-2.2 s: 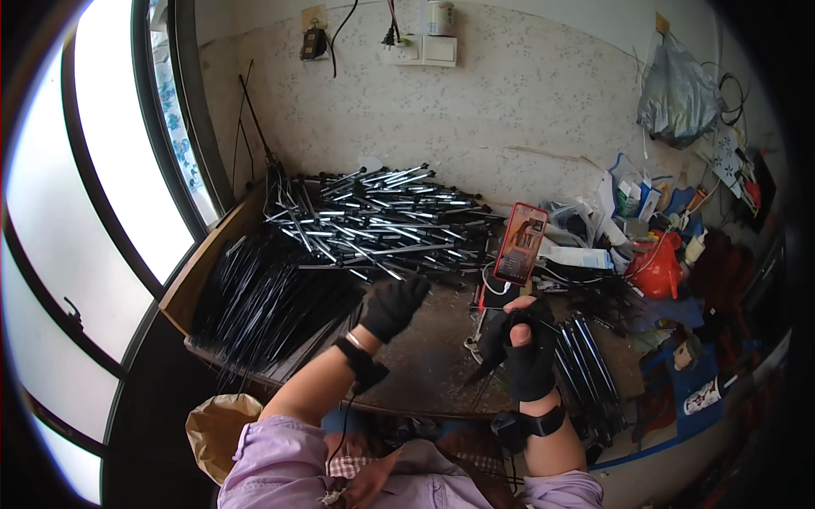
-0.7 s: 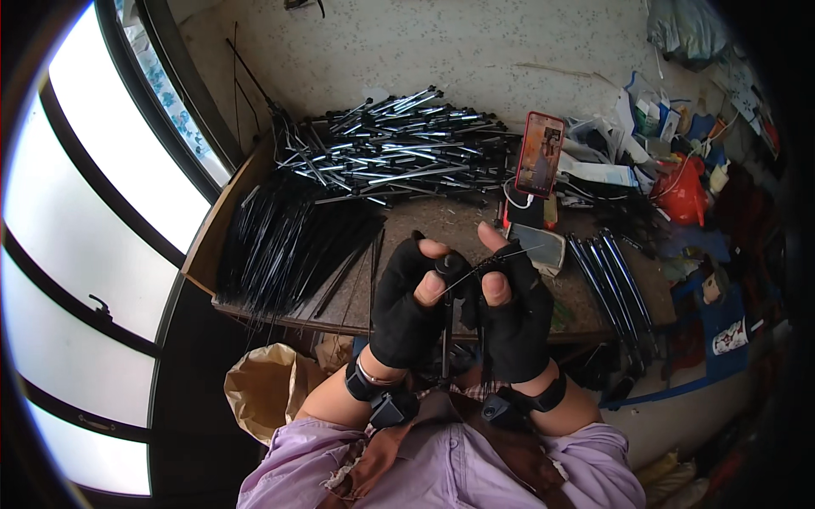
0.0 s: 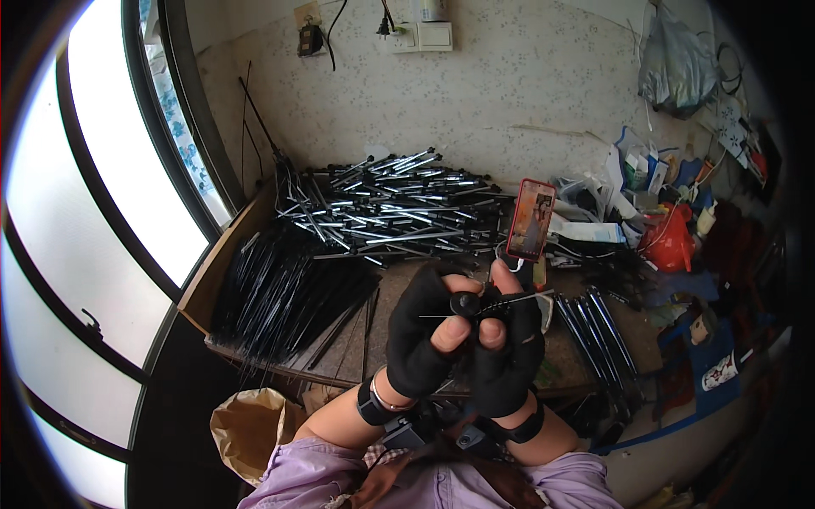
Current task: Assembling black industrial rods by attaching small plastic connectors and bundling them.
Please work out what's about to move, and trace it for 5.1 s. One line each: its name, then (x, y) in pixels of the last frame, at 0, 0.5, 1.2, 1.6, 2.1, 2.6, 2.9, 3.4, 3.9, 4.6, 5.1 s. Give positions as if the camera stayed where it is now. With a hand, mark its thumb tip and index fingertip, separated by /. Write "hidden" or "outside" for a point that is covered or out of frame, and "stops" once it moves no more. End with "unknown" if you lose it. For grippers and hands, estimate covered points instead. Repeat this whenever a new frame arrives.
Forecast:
metal umbrella shaft with black plastic ends: (461, 333) (462, 322) (449, 303) (448, 318) (417, 378) (380, 378) (408, 369) (384, 358) (392, 359) (401, 354) (390, 358)
bundle of black umbrella ribs: (469, 356) (459, 347) (449, 331) (446, 350) (420, 409) (387, 402) (409, 401) (379, 401) (383, 409) stops
green-handled pliers: (544, 369) (544, 369) (544, 369) (544, 369) (544, 369) (513, 344) (488, 354) (472, 362) (463, 365) (460, 384) (463, 386)
thin tie wire: (484, 308) (472, 294) (448, 296) (460, 284) (432, 361) (385, 360) (424, 357) (407, 345) hidden hidden hidden
left hand: (464, 323)/(467, 283) (448, 296)/(469, 265) (453, 297)/(447, 245) (446, 299)/(452, 267) (451, 368)/(441, 350) (420, 373)/(396, 362) (442, 367)/(420, 357) (414, 353)/(400, 333) (414, 364)/(411, 327) (423, 359)/(414, 312) (439, 361)/(415, 326)
right hand: (483, 322)/(490, 268) (482, 298)/(479, 253) (468, 291)/(465, 272) (456, 313)/(464, 295) (431, 351)/(448, 341) (520, 378)/(529, 342) (495, 393)/(498, 371) (504, 401)/(525, 387) (469, 399)/(475, 372) (479, 427)/(461, 410) (467, 414)/(451, 399)

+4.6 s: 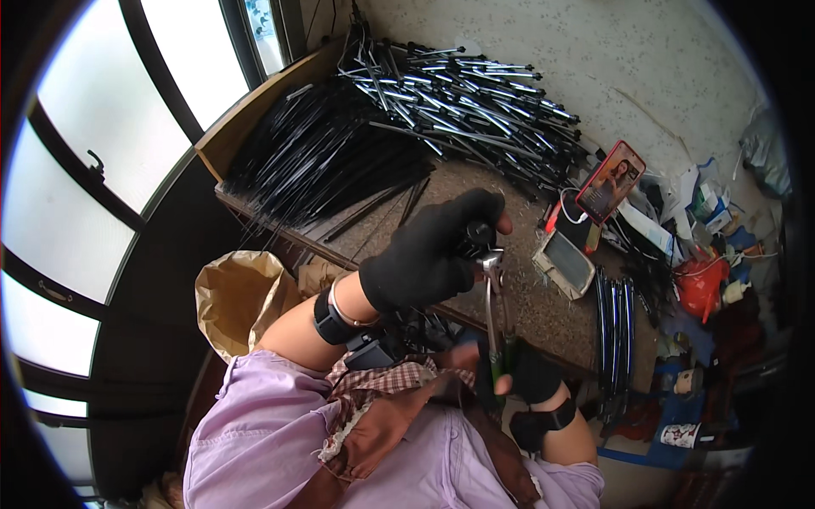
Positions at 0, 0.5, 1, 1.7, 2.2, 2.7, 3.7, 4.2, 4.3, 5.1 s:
metal umbrella shaft with black plastic ends: (461, 261) (447, 261) (459, 266) (444, 263) (602, 277) (547, 243) (519, 248) (575, 295) (579, 297) (561, 286)
bundle of black umbrella ribs: (414, 318) (412, 320) (433, 330) (448, 274) (579, 284) (523, 272) (512, 281) (548, 301) (545, 304) (523, 307)
green-handled pliers: (498, 318) (500, 322) (504, 307) (534, 301) (551, 327) stops
left hand: (484, 276)/(496, 216) (506, 286)/(490, 234) (524, 286)/(505, 233) (464, 232)/(467, 170) (465, 299)/(516, 236) (532, 257)/(556, 215) (515, 267)/(527, 217) (531, 262)/(518, 217) (535, 250)/(527, 229) (541, 284)/(542, 271)
right hand: (498, 375)/(485, 347) (492, 356)/(480, 331) (481, 333)/(486, 321) (532, 324)/(553, 315) (599, 276)/(603, 257) (538, 272)/(551, 253) (521, 281)/(541, 249) (579, 294)/(601, 264) (582, 300)/(603, 275) (548, 287)/(576, 269)

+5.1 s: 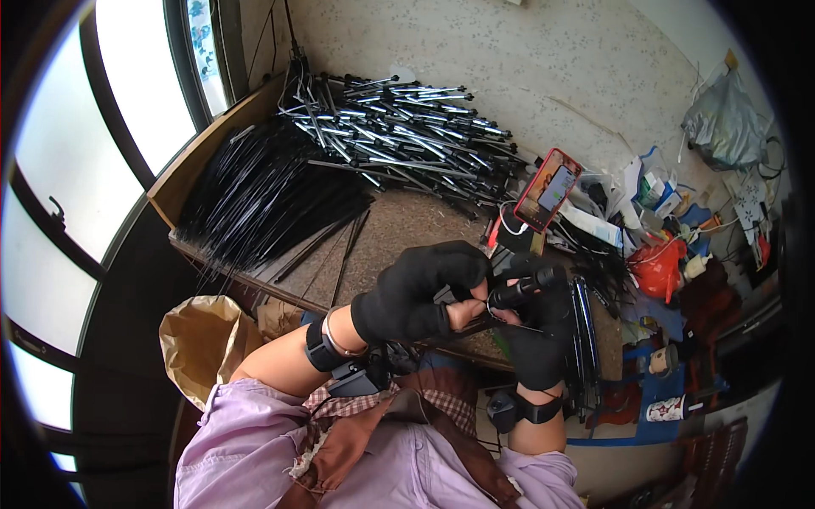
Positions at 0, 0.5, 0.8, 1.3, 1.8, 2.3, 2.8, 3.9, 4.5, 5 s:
metal umbrella shaft with black plastic ends: (499, 302) (494, 302) (488, 299) (471, 280) (465, 279) (443, 284) (444, 282) (364, 252) (409, 257) (416, 269)
bundle of black umbrella ribs: (465, 326) (459, 331) (453, 327) (454, 319) (455, 321) (443, 324) (445, 324) (403, 280) (394, 317) (390, 335)
green-handled pliers: (502, 338) (502, 338) (502, 338) (502, 338) (502, 338) (502, 338) (502, 338) (499, 317) (472, 330) (455, 345)
thin tie wire: (507, 321) (506, 322) (502, 321) (483, 286) (482, 283) (457, 291) (452, 295) (358, 262) (423, 272) hidden
left hand: (477, 303)/(477, 290) (475, 312)/(473, 294) (475, 300)/(485, 277) (463, 279)/(475, 249) (462, 292)/(470, 256) (458, 304)/(464, 281) (463, 308)/(465, 291) (411, 286)/(417, 256) (436, 324)/(439, 245) (449, 333)/(452, 268)
right hand: (489, 303)/(513, 283) (490, 308)/(513, 288) (487, 307)/(506, 290) (476, 294)/(487, 285) (475, 290)/(483, 285) (458, 293)/(471, 282) (468, 295)/(483, 291) (507, 327)/(518, 302) (485, 366)/(494, 351) (473, 396)/(471, 376)

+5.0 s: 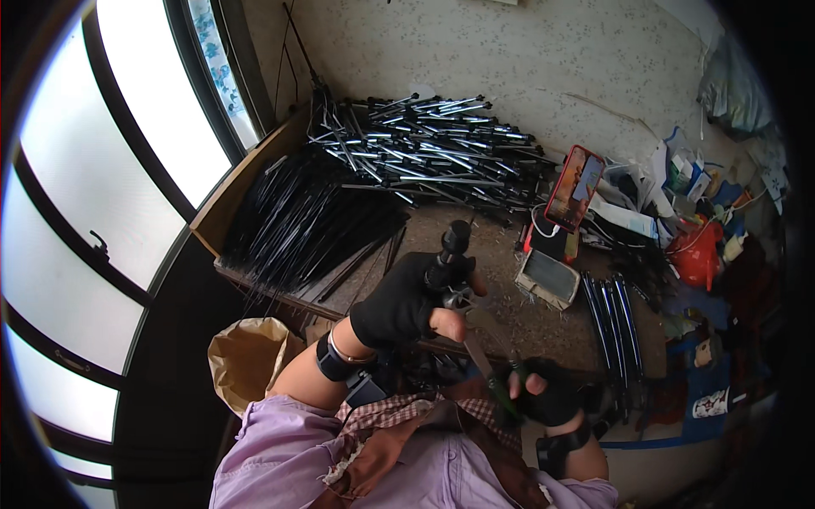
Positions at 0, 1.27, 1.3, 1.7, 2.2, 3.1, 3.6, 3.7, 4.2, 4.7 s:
metal umbrella shaft with black plastic ends: (441, 277) (428, 269) (429, 269) (438, 261) (433, 269) (586, 328) (636, 338) (632, 328) hidden hidden
bundle of black umbrella ribs: (420, 341) (402, 337) (402, 336) (411, 346) (413, 343) (593, 357) (634, 345) (630, 336) hidden hidden
green-handled pliers: (490, 350) (482, 339) (483, 339) (479, 333) (502, 312) (506, 319) stops
left hand: (473, 335)/(476, 275) (472, 323)/(458, 261) (475, 320)/(459, 260) (489, 292)/(468, 271) (474, 278)/(464, 253) (526, 394)/(559, 368) (399, 277)/(387, 244) (385, 269)/(369, 239) (376, 282)/(377, 259) (367, 271)/(364, 261)
right hand: (507, 398)/(506, 379) (491, 350)/(499, 322) (490, 356)/(494, 329) (460, 378)/(462, 367) (495, 346)/(501, 334) (563, 324)/(558, 299) (642, 365)/(648, 353) (635, 361)/(641, 349) (532, 337)/(539, 319) (507, 333)/(513, 318)

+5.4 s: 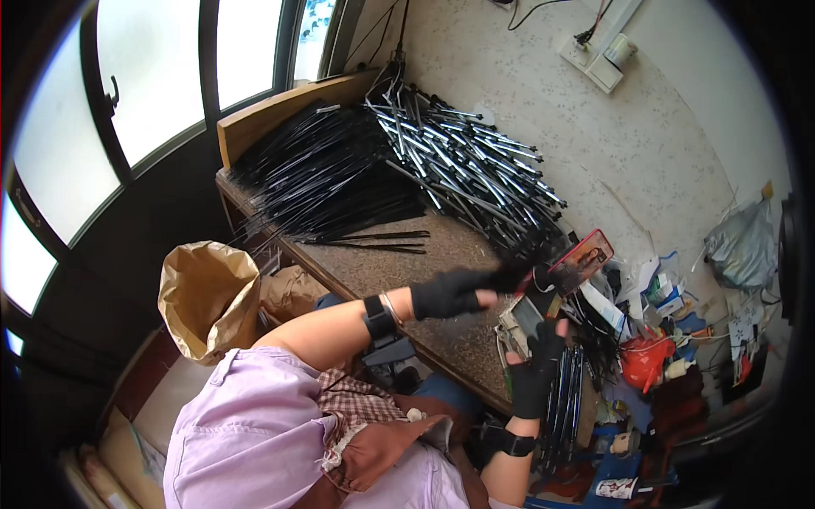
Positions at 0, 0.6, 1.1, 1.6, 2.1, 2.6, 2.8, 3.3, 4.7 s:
bundle of black umbrella ribs: (497, 280) (487, 339) (447, 330) (492, 320) (492, 300) (482, 324) (478, 329) (453, 325) (462, 323)
left hand: (494, 301)/(503, 287) (429, 376)/(425, 379) (423, 409)/(420, 410) (414, 248)/(411, 239) (518, 287)/(519, 299) (448, 390)/(459, 375) (444, 369)/(454, 353) (462, 326)/(472, 316) (436, 331)/(449, 325)
right hand: (511, 348)/(545, 321) (568, 286)/(577, 272) (455, 370)/(439, 380) (481, 370)/(470, 367) (448, 390)/(458, 363) (508, 302)/(501, 305) (516, 299)/(509, 305) (452, 367)/(455, 362) (462, 361)/(459, 365)

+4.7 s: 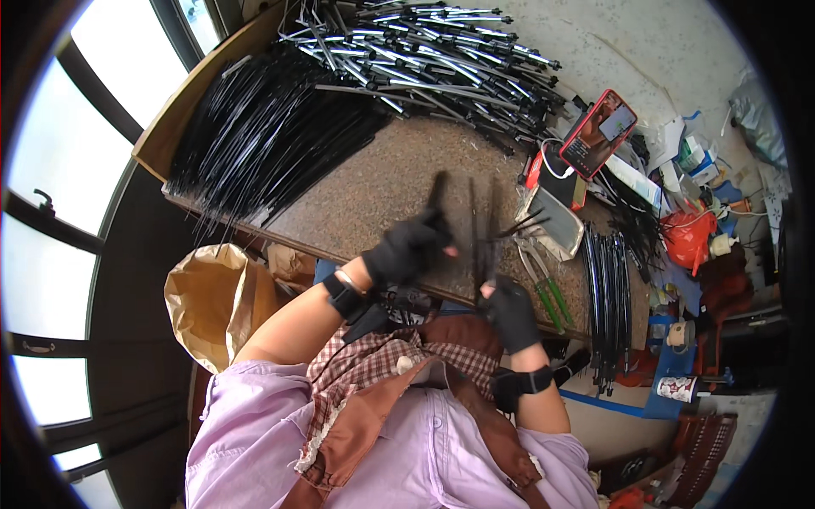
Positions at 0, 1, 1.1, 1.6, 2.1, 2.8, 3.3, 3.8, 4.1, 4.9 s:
bundle of black umbrella ribs: (469, 242) (457, 238) (456, 237) (456, 246) (456, 252) (458, 250) (449, 247) (456, 235) (458, 241) (455, 266)
left hand: (439, 262)/(453, 250) (466, 254)/(481, 238) (455, 257)/(471, 243) (461, 253)/(473, 240) (467, 270)/(483, 252) (470, 268)/(485, 255) (469, 256)/(485, 238) (455, 251)/(471, 236) (475, 265)/(496, 240) (485, 267)/(501, 255)
right hand: (481, 287)/(479, 292) (460, 280)/(462, 286) (475, 284)/(477, 293) (482, 276)/(485, 255) (476, 261)/(469, 225) (473, 251)/(475, 235) (447, 283)/(447, 277) (477, 279)/(481, 270) (484, 252)/(496, 219) (467, 201)/(480, 162)

